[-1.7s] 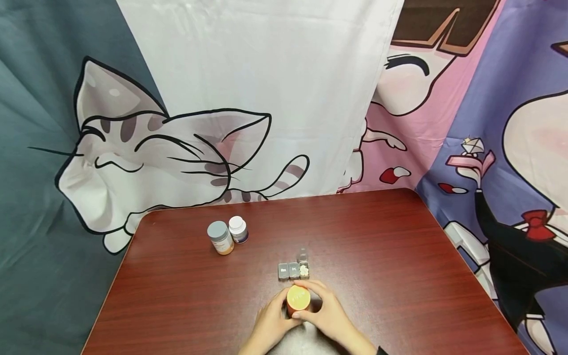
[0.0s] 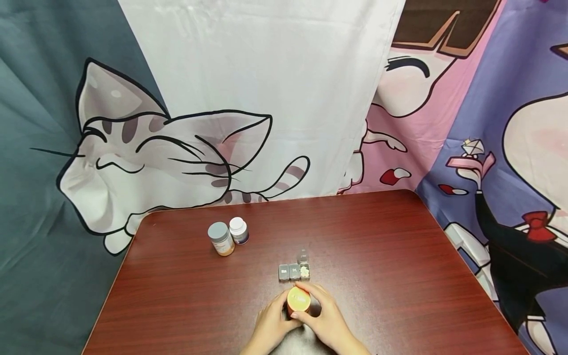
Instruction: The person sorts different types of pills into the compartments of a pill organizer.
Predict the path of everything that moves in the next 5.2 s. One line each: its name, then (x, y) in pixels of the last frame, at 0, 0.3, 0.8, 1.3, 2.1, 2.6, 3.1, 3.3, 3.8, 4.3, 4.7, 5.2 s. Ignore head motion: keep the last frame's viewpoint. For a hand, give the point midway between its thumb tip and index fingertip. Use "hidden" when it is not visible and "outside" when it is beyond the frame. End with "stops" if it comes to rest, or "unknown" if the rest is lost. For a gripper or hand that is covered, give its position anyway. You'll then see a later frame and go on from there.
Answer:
orange pill bottle with yellow cap: (298, 302) (299, 302) (298, 302) (304, 297) (328, 261) (341, 238) (349, 223) stops
left hand: (294, 305) (294, 305) (294, 303) (291, 301) (280, 285) (281, 289) (282, 289) (282, 289) (279, 285) (274, 277) (278, 272) (283, 272)
right hand: (286, 300) (286, 300) (286, 299) (294, 293) (318, 255) (332, 231) (341, 215) (341, 214) (342, 213) (345, 227) (317, 250) (300, 258)

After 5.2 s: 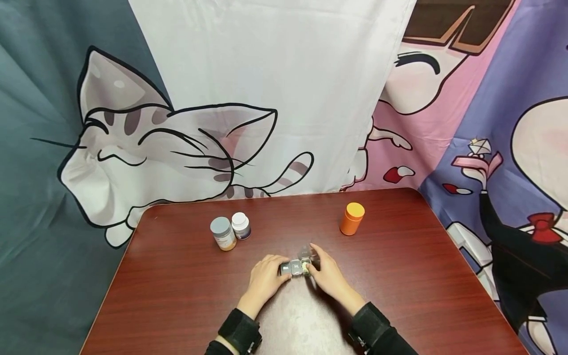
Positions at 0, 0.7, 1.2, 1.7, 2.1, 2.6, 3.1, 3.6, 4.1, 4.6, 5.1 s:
left hand: (284, 268) (284, 268) (284, 268) (284, 269) (284, 268) (284, 268) (284, 268) (284, 268) (279, 262) (262, 239) (244, 221)
right hand: (302, 255) (300, 274) (297, 271) (289, 270) (289, 270) (287, 249) (287, 249) (304, 271) (308, 291) (309, 298) (309, 298)

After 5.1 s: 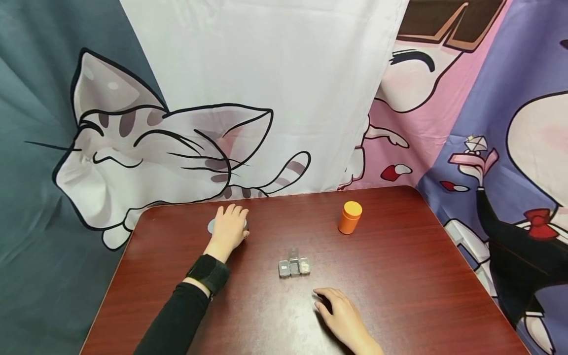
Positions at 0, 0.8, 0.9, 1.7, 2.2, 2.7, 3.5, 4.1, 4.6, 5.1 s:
white pill bottle with dark label: (243, 226) (247, 236) (250, 240) (281, 297) (299, 302) stops
left hand: (241, 222) (242, 229) (244, 234) (274, 291) (297, 299) stops
right hand: (308, 297) (307, 299) (307, 299) (300, 298) (302, 296) (299, 286) (289, 295) (290, 297) (282, 294) (287, 294)

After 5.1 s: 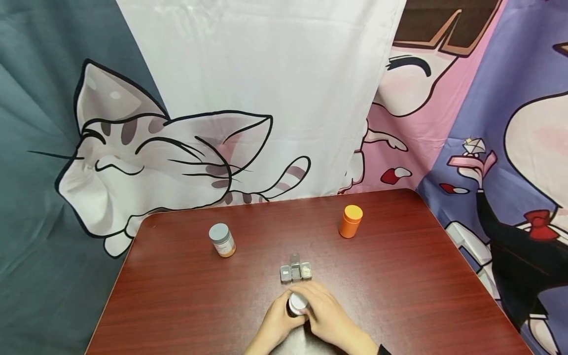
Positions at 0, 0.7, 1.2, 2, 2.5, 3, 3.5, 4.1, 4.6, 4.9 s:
white bottle cap: (298, 300) (298, 299) (297, 302) (296, 301) (311, 290) (355, 298) (362, 301) stops
left hand: (297, 305) (299, 306) (298, 305) (300, 304) (300, 306) (299, 305) (281, 303) (274, 272) (284, 273) (284, 273)
right hand: (289, 299) (286, 301) (293, 303) (286, 310) (298, 300) (345, 307) (350, 308) (317, 301) (292, 302) (291, 306)

